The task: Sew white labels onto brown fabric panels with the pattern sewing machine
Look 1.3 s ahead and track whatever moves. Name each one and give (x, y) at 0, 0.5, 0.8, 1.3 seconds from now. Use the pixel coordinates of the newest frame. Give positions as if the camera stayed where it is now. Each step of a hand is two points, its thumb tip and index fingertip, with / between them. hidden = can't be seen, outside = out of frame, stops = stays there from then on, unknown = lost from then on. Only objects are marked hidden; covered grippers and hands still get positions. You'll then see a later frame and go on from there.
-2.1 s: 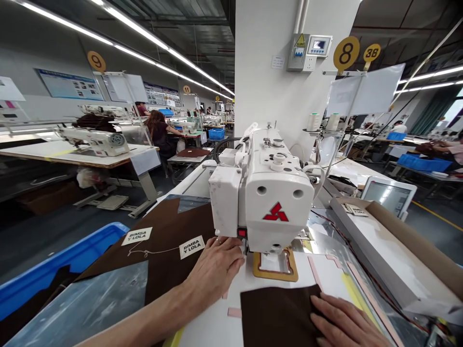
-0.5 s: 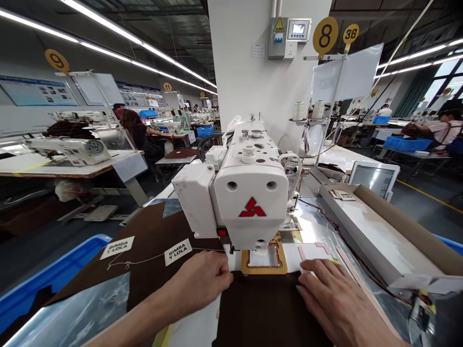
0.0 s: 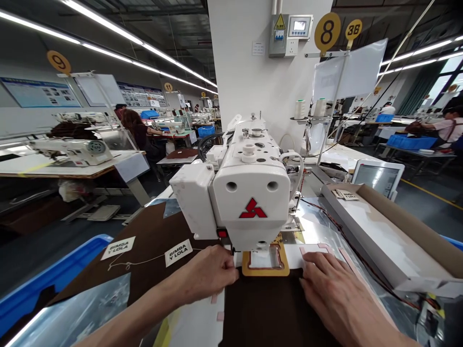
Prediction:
brown fabric panel: (266, 311) (265, 303) (262, 299) (265, 297)
right hand: (309, 278)/(305, 281) (305, 278)/(303, 281) (298, 289)/(288, 271) (297, 297)/(287, 274)

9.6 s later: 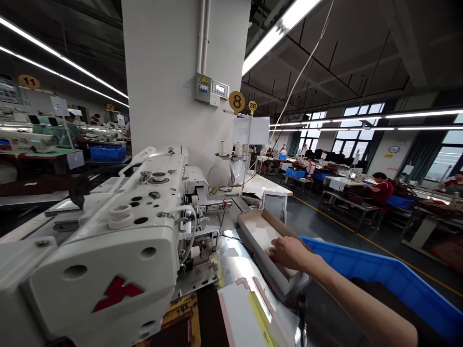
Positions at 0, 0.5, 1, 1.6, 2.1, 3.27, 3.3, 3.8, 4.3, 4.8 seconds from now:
brown fabric panel: (199, 323) (199, 323) (199, 323) (199, 323) outside outside outside outside outside outside
white BIMBA Y LOLA label: (272, 252) (284, 257) outside outside outside outside outside outside outside outside
right hand: (271, 246)/(273, 241) (281, 254)/(283, 249) outside outside (178, 343)/(193, 344) (190, 336)/(194, 342) (189, 332)/(191, 339) outside outside outside

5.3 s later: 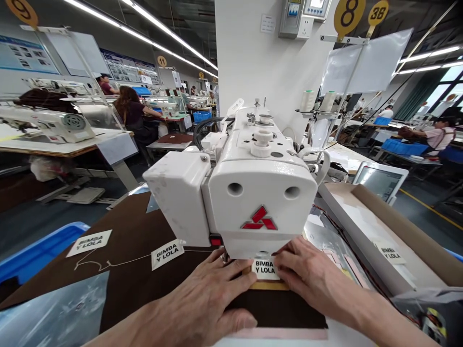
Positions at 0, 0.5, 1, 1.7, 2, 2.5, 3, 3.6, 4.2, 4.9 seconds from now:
brown fabric panel: (269, 294) (258, 294) (256, 293) (258, 293) (256, 294) (255, 293) (253, 292) (252, 294) (249, 271) (247, 274)
white BIMBA Y LOLA label: (265, 268) (258, 268) (255, 269) (257, 267) (260, 270) (260, 269) (259, 269) (258, 271) hidden hidden
left hand: (247, 319)/(261, 281) (240, 317)/(257, 278) (236, 317)/(254, 272) (244, 312)/(258, 275) (223, 318)/(242, 275) (224, 320)/(242, 278) (223, 319)/(242, 278) (222, 320)/(245, 280) (228, 285)/(243, 262) (227, 286)/(242, 262)
right hand: (282, 266)/(280, 274) (264, 302)/(253, 278) (258, 318)/(250, 275) (260, 326)/(251, 275) (259, 321)/(251, 274) (259, 327)/(250, 275) (260, 324)/(250, 276) (260, 321)/(249, 279) (258, 288)/(254, 267) (258, 290)/(252, 263)

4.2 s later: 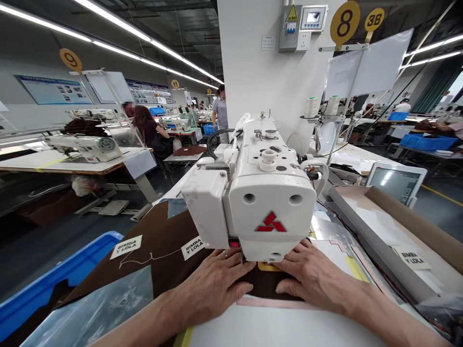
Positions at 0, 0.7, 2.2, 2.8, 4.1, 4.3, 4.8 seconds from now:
brown fabric panel: (265, 274) (264, 276) (259, 292) (263, 291) stops
left hand: (247, 286)/(259, 265) (246, 287)/(258, 265) (249, 296)/(259, 278) (252, 304)/(270, 272) (252, 313)/(268, 278) (249, 313)/(268, 278) (246, 306)/(269, 279)
right hand: (275, 289)/(269, 270) (275, 291)/(267, 266) (272, 315)/(265, 288) (282, 313)/(272, 288) (319, 331)/(307, 296) (329, 320)/(319, 294) (326, 314)/(317, 294)

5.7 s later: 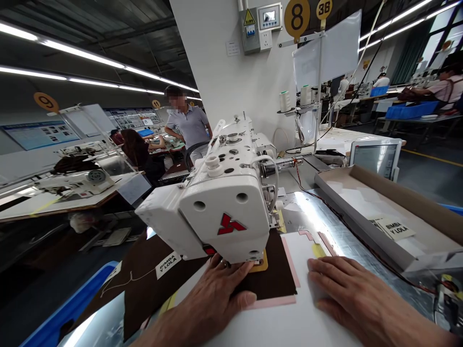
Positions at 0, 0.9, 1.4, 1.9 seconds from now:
brown fabric panel: (256, 275) (268, 291) stops
white BIMBA Y LOLA label: (248, 263) (265, 268) stops
left hand: (249, 296)/(253, 262) outside/(245, 303) (229, 318)/(242, 287) (236, 309)/(246, 297)
right hand: (320, 297)/(309, 280) (331, 315)/(318, 307) unknown

